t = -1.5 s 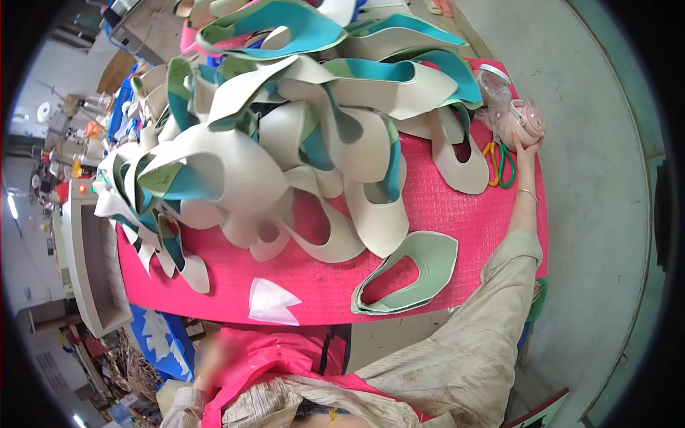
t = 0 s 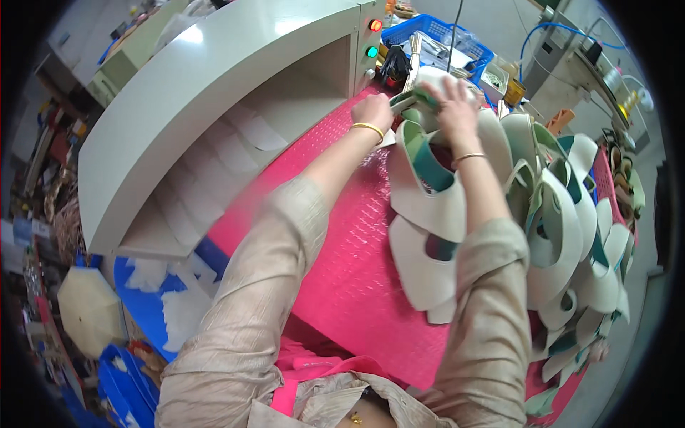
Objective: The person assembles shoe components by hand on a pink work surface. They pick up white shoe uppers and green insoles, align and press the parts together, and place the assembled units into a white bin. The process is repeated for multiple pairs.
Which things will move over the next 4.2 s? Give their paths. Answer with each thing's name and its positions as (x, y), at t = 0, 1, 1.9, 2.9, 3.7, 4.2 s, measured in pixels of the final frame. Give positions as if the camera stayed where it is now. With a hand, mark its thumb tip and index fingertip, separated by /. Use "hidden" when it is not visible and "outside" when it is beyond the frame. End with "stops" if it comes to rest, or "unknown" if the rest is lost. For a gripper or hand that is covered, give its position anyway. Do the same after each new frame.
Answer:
white shoe upper with green and teal lining: (407, 104) (291, 203) (372, 320) (427, 387) stops
translucent white triangular toe piece: (497, 395) (497, 395) (497, 395) (475, 420) outside (466, 423)
translucent white triangular toe pieces: (497, 395) (497, 395) (497, 395) (476, 421) outside outside
left hand: (387, 113)/(382, 111) (319, 190)/(317, 186) (374, 273)/(378, 258) (503, 412)/(513, 402) (489, 418)/(483, 416) (486, 421)/(481, 418)
right hand: (448, 103)/(427, 84) (440, 130)/(462, 117) (426, 349)/(438, 341) outside/(482, 424) outside (482, 427)/(489, 426)

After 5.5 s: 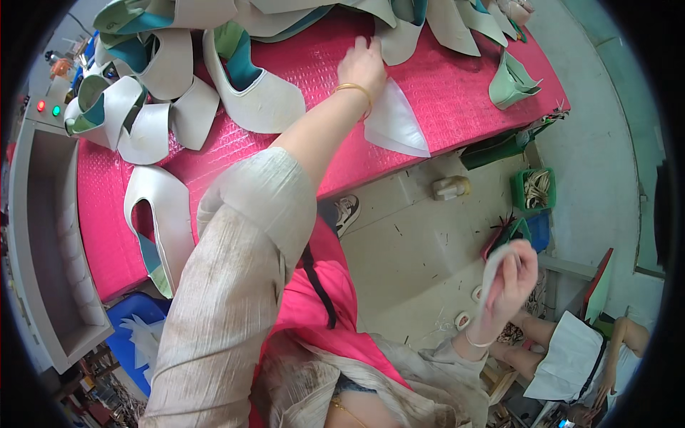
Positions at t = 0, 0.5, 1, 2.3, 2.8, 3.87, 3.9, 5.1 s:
white shoe upper with green and teal lining: (158, 223) (158, 223) (158, 223) (164, 214) (190, 265) (197, 261) (201, 261) (204, 251)
translucent white triangular toe piece: (492, 276) (449, 136) (391, 189) (170, 131) (169, 223) (177, 226) (180, 226) (177, 219)
left hand: (373, 61)/(377, 43) (404, 142)/(395, 125) (409, 144)/(410, 129) (139, 192)/(138, 198) (168, 265)/(164, 252) (156, 249)/(164, 247) (150, 245)/(164, 249) (162, 265)/(159, 244)
right hand: (507, 254)/(511, 251) (478, 149)/(477, 148) (451, 170)/(450, 143) (161, 154)/(157, 164) (167, 213)/(170, 218) (171, 213)/(175, 216) (178, 214)/(183, 217) (184, 272)/(164, 247)

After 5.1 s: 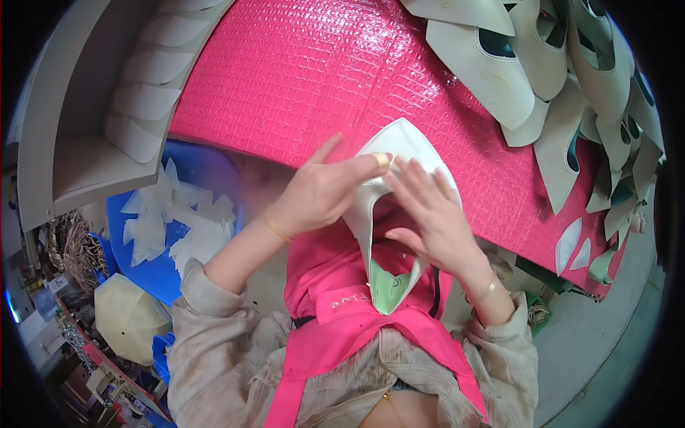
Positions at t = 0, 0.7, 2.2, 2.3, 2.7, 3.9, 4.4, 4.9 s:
white shoe upper with green and teal lining: (398, 203) (408, 192) (368, 135) (374, 131) (374, 131) (374, 131) (368, 119) (427, 69)
translucent white triangular toe piece: (402, 150) (408, 153) (361, 79) (366, 75) (366, 75) (366, 75) (365, 76) hidden
long white heel stiffener strip: hidden hidden outside outside outside (546, 179) (547, 187) (565, 186)
left hand: (354, 185)/(387, 168) (349, 167)/(364, 133) outside outside unknown
right hand: (393, 223)/(394, 179) (430, 170)/(444, 143) (369, 105)/(350, 90) (351, 78)/(335, 54) outside (558, 203)/(567, 172) (557, 201)/(558, 159) (555, 214)/(581, 149)

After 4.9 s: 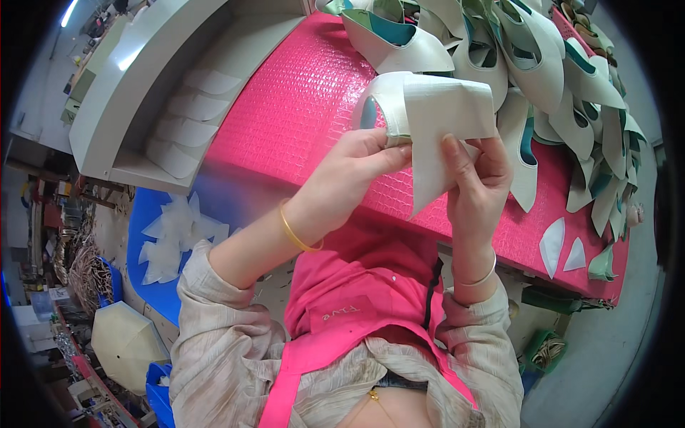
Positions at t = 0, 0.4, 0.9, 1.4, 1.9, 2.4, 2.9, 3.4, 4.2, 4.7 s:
white shoe upper with green and teal lining: (383, 107) (390, 112) (451, 84) (444, 84) (399, 121) (400, 151) (398, 161) (399, 148) (364, 132) (350, 138)
long white heel stiffener strip: (447, 128) (448, 127) (450, 99) (448, 80) (416, 159) (405, 173) (392, 193) (390, 173) (341, 150) (361, 151)
left hand: (410, 152)/(430, 142) (394, 155)/(426, 151) (436, 37)/(455, 77) (463, 33)/(474, 51) (396, 185)/(407, 169) (389, 218)/(395, 206) (397, 200)/(397, 168) (372, 190)/(378, 181) (312, 116)/(330, 124) (385, 195)/(383, 184)
right hand: (444, 145)/(454, 105) (450, 142)/(467, 108) (438, 159)/(494, 119) (411, 139)/(443, 110) (451, 204)/(478, 175) (420, 131)/(424, 125) (444, 137)/(454, 133) (417, 103)/(406, 112) (347, 174)/(343, 169) (407, 104)/(396, 148)

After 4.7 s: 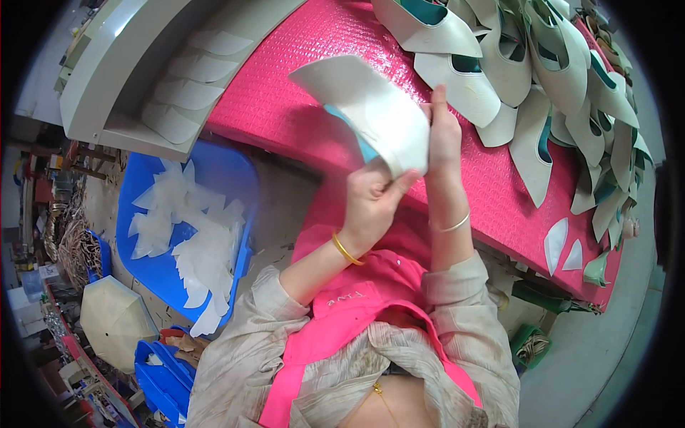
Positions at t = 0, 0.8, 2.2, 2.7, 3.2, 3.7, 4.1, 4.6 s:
white shoe upper with green and teal lining: (369, 112) (352, 80) (424, 58) (402, 99) (427, 123) (432, 127) (457, 96) (464, 125)
long white heel stiffener strip: (391, 126) (329, 81) hidden hidden hidden hidden hidden hidden
left hand: (415, 175)/(412, 163) (346, 98)/(283, 88) (440, 145)/(445, 124) (376, 148)/(406, 135) (439, 198)/(451, 156) (434, 158)/(439, 148) (438, 122)/(437, 118) (434, 134)/(437, 130)
right hand: (443, 84)/(425, 127) (327, 151)/(327, 111) (483, 40)/(456, 45) (427, 39)/(425, 53) (423, 70)/(410, 60) (477, 154)/(475, 147) (484, 129)/(478, 112) (482, 152)/(476, 132)

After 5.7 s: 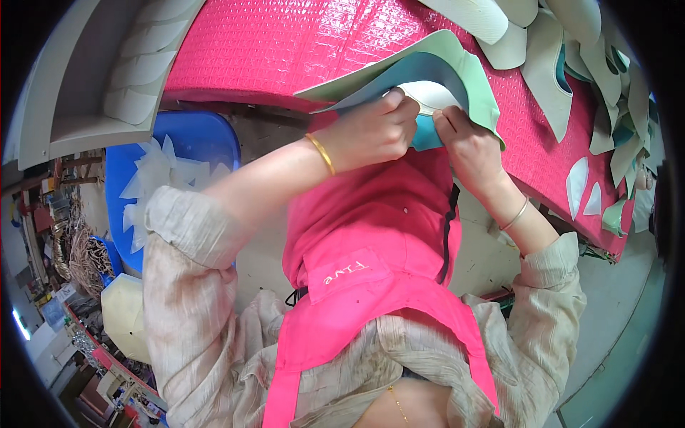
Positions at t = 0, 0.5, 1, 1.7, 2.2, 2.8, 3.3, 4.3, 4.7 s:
white shoe upper with green and teal lining: (417, 86) (413, 81) (383, 64) (378, 64) (383, 64) (439, 72) (513, 75) (505, 72) (474, 68)
left hand: (396, 128)/(389, 125) (389, 121)/(384, 119) (392, 92)/(392, 81) (402, 126)/(412, 105) (433, 131)/(444, 113) (464, 142)/(468, 115) (465, 135)/(461, 133) (470, 128)/(468, 123) (408, 130)/(409, 122)
right hand: (449, 129)/(447, 120) (445, 128)/(433, 114) (431, 93)/(431, 82) (424, 95)/(429, 81) (455, 104)/(450, 92) (477, 101)/(464, 84) (493, 99)/(486, 92) (516, 115)/(507, 96) (453, 100)/(445, 80)

